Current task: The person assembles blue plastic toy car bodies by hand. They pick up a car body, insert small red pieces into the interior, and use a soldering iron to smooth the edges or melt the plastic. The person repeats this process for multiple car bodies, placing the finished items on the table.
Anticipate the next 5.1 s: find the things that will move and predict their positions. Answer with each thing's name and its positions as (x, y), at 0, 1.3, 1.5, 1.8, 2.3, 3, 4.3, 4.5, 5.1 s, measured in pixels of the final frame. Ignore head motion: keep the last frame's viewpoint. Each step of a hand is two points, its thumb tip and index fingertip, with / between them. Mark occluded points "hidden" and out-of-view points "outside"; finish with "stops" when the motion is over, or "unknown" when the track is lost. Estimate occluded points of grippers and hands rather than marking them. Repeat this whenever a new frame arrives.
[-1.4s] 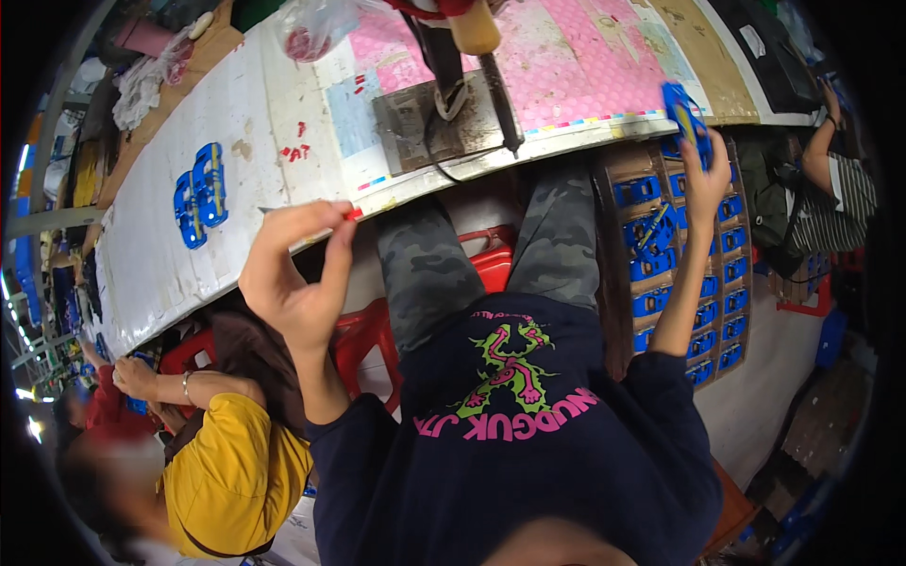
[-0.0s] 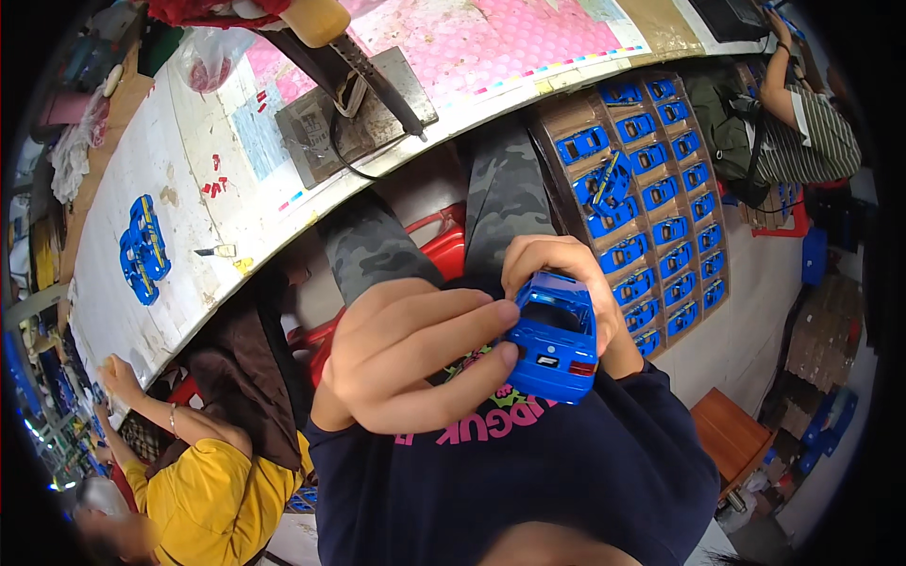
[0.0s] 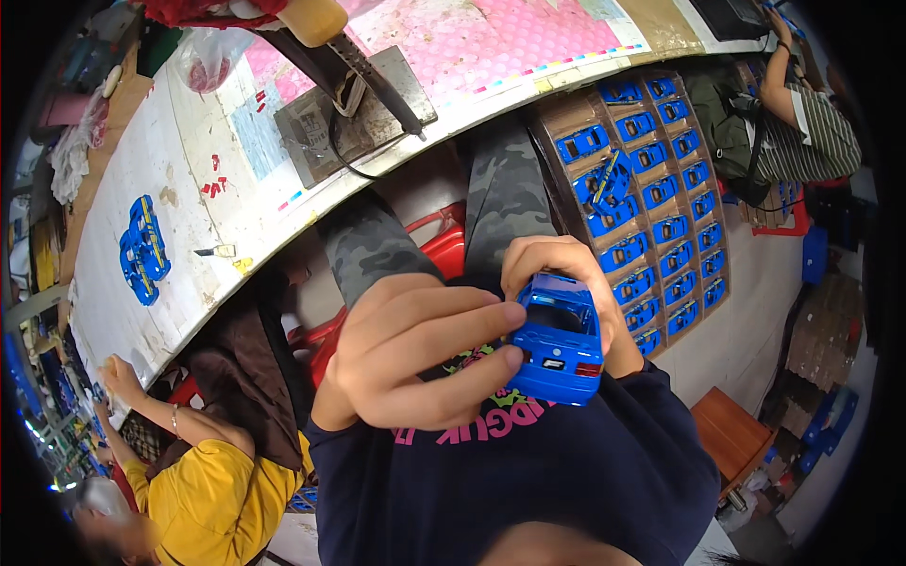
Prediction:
blue toy car body: (556, 340) (474, 220) (472, 188) (471, 140) (481, 140) stops
left hand: (498, 371)/(516, 347) (423, 238)/(414, 237) (413, 223)/(416, 215) (401, 201)/(409, 170) (381, 179)/(417, 142) (378, 177)/(415, 136) stops
right hand: (599, 369)/(517, 291) (558, 232)/(492, 188) (500, 222)/(495, 151) (484, 178)/(494, 109) (476, 181)/(494, 89) stops

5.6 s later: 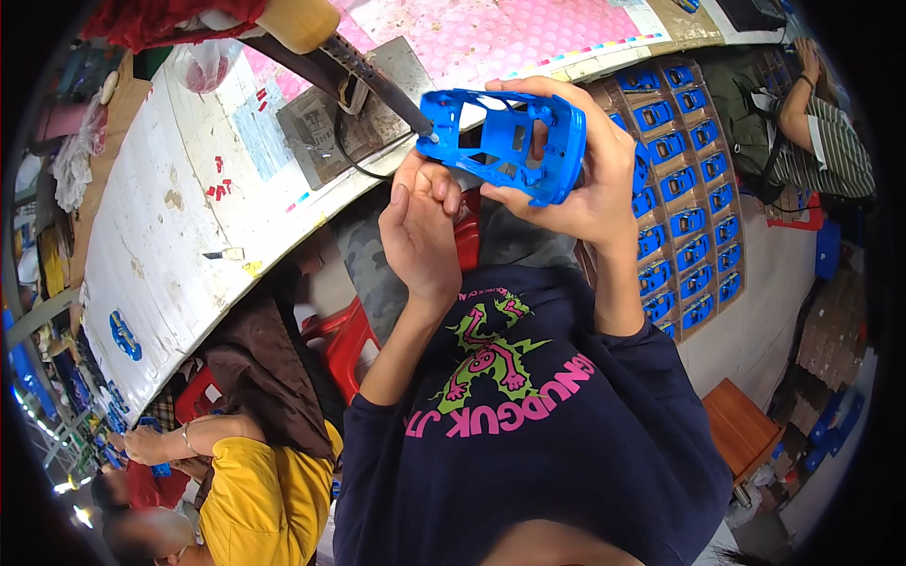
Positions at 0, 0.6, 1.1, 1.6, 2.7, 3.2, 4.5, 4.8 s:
blue toy car body: (501, 141) (436, 285) (154, 254) (162, 277) stops
blue toy car body: hidden outside outside outside outside (673, 313) (591, 380) (593, 383)
small red plastic piece: hidden hidden hidden hidden (214, 172) (254, 263) (554, 389) (560, 392)
left hand: (393, 186)/(433, 139) (407, 296)/(410, 246) (161, 247)/(139, 258) (212, 198)/(203, 193) (216, 171)/(213, 171) (260, 261)/(236, 269) (519, 376)/(543, 386) (528, 390)/(550, 386)
right hand: (492, 182)/(518, 90) (559, 248)/(561, 194) outside outside (719, 21)/(689, 8) (711, 318)/(643, 243) (637, 423)/(566, 349) (636, 425)/(576, 350)

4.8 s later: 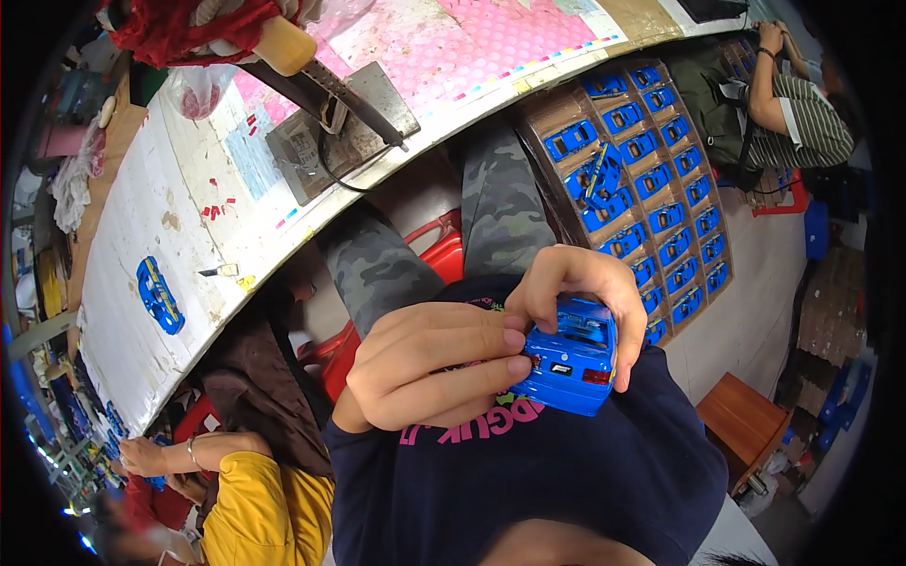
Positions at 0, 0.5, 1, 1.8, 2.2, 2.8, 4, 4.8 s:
blue toy car body: (569, 355) (574, 361) (581, 360) (516, 27) (528, 42) stops
small red plastic piece: (534, 362) (547, 378) (481, 331) (394, 267) (337, 293) (208, 327) (271, 229) (270, 229)
small knife with pale taped handle: (221, 270) (221, 270) (221, 270) (221, 270) (221, 270) (219, 270) (289, 239) (287, 241)
left hand: (503, 364)/(522, 355) (510, 394)/(529, 368) (502, 386)/(546, 382) (383, 276)/(394, 253) (323, 300)/(320, 285) (209, 334)/(203, 324) (268, 231)/(267, 227) (267, 230)/(266, 227)
right hand: (622, 400)/(547, 323) (634, 395)/(523, 328) (648, 380)/(520, 337) (514, 40)/(533, 3) (461, 249)/(452, 245) (238, 265)/(245, 265) (306, 241)/(312, 238) (312, 246)/(312, 242)

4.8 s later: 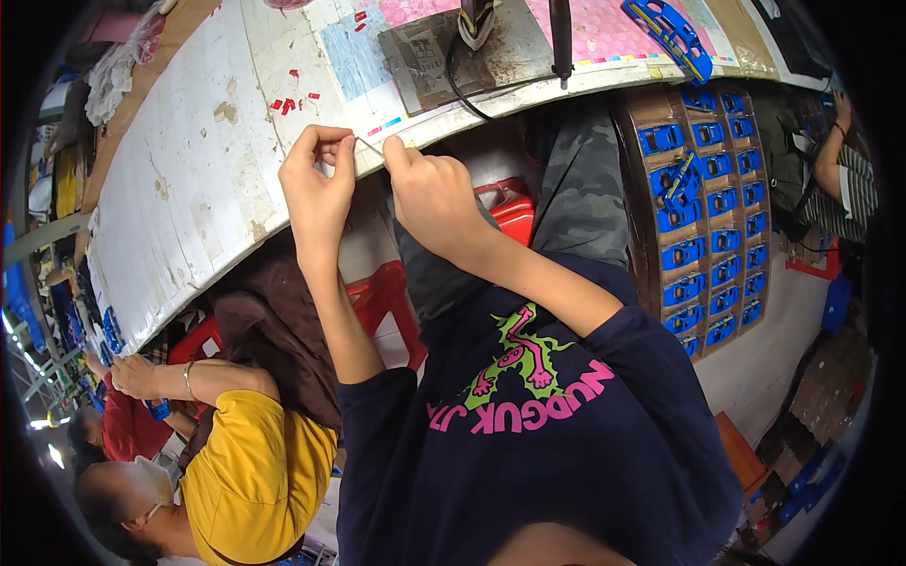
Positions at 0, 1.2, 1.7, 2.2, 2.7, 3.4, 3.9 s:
blue toy car body: (667, 38) (669, 34) (705, 176) (651, 287) (659, 293) (652, 307) (677, 306)
small red plastic piece: (353, 137) (313, 253) (556, 226) (644, 259) (656, 275) (648, 301) (653, 296)
small knife with pale taped handle: (379, 151) (319, 140) stops
left hand: (350, 137)/(348, 135) (301, 254)/(295, 238) (542, 231)/(534, 211) (632, 266)/(636, 242) (644, 287)/(657, 267) (641, 299)/(646, 268) (668, 345)/(683, 255)
right hand: (400, 168)/(403, 162) (658, 73)/(696, 60) (710, 220)/(701, 157) (675, 327)/(642, 226) (660, 332)/(668, 231) (653, 340)/(667, 235) (700, 334)/(633, 243)

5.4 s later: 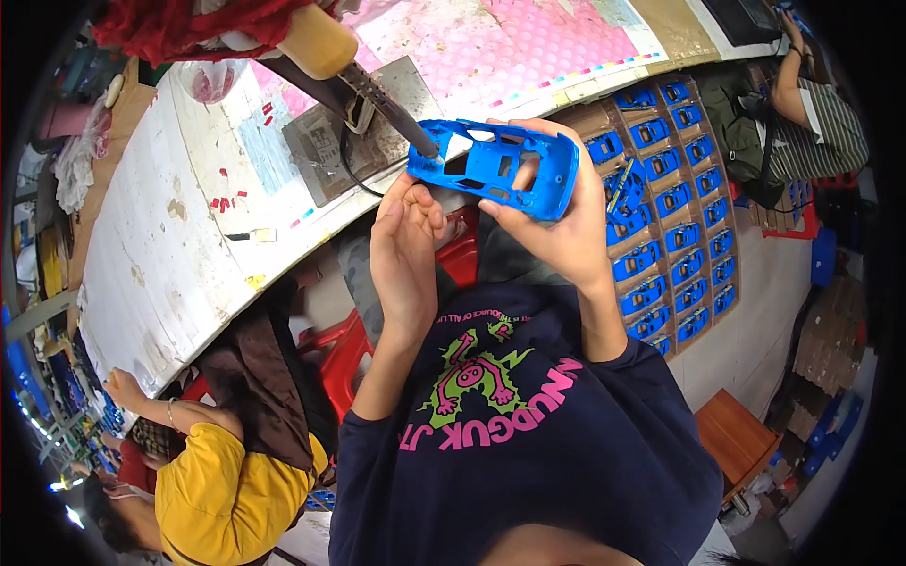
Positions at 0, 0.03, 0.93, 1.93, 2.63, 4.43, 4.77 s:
blue toy car body: (493, 167) (494, 169) (505, 174) (507, 175) (508, 175) (479, 294) (257, 313)
left hand: (389, 202)/(421, 167) (387, 202)/(420, 166) (382, 201)/(432, 160) (383, 204)/(430, 160) (387, 201)/(434, 159) (446, 317)/(454, 264) (212, 319)/(240, 252)
right hand: (487, 205)/(521, 126) (485, 207)/(521, 125) (495, 211)/(531, 116) (496, 211)/(532, 120) (497, 209)/(533, 119) (487, 328)/(513, 280) (684, 483)/(655, 452)

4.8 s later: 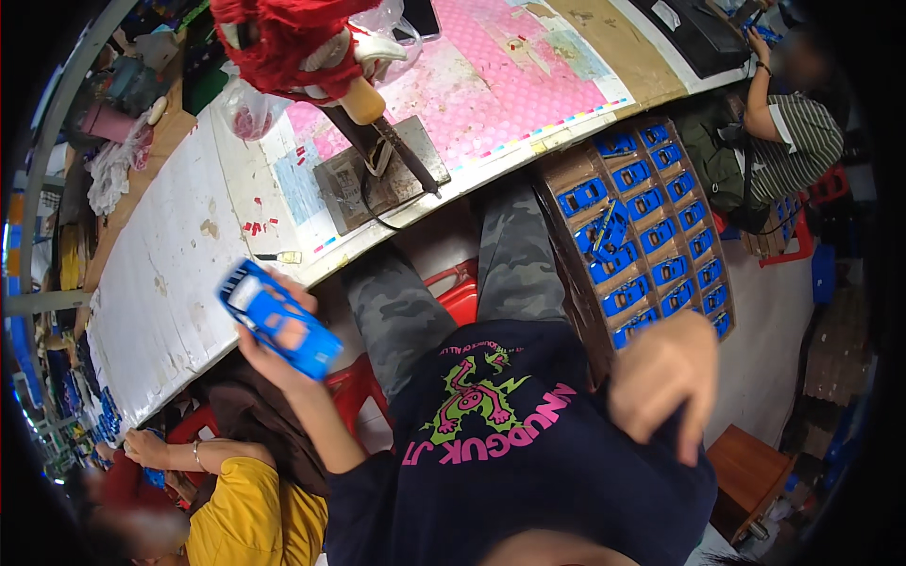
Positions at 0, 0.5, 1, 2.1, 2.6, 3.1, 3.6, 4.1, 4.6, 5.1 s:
blue toy car body: (279, 318) (184, 279) (190, 289) (190, 289) (190, 289) (190, 289) hidden hidden hidden hidden
small red plastic piece: hidden hidden hidden (440, 340) (458, 340) (434, 353) (264, 315) (278, 284) (290, 262) (291, 262)
small knife with pale taped handle: (280, 258) (280, 258) (280, 258) (280, 258) (280, 258) (280, 258) (274, 258) (297, 263) (313, 270) (306, 270)
left hand: (238, 319)/(269, 268) (193, 259)/(181, 276) (236, 232)/(224, 226) (440, 352)/(434, 327) (444, 351)/(442, 326) (422, 367)/(421, 344) (265, 324)/(262, 310) (271, 286)/(270, 277) (287, 266)/(288, 263) (287, 266)/(287, 263)
right hand: (678, 462)/(642, 433) (685, 541)/(686, 526) (667, 540)/(646, 513) (451, 353)/(438, 338) (464, 344)/(463, 351) (431, 356)/(432, 362) (290, 278)/(287, 265) (307, 264)/(312, 262) (320, 276)/(329, 272) (331, 287)/(322, 280)

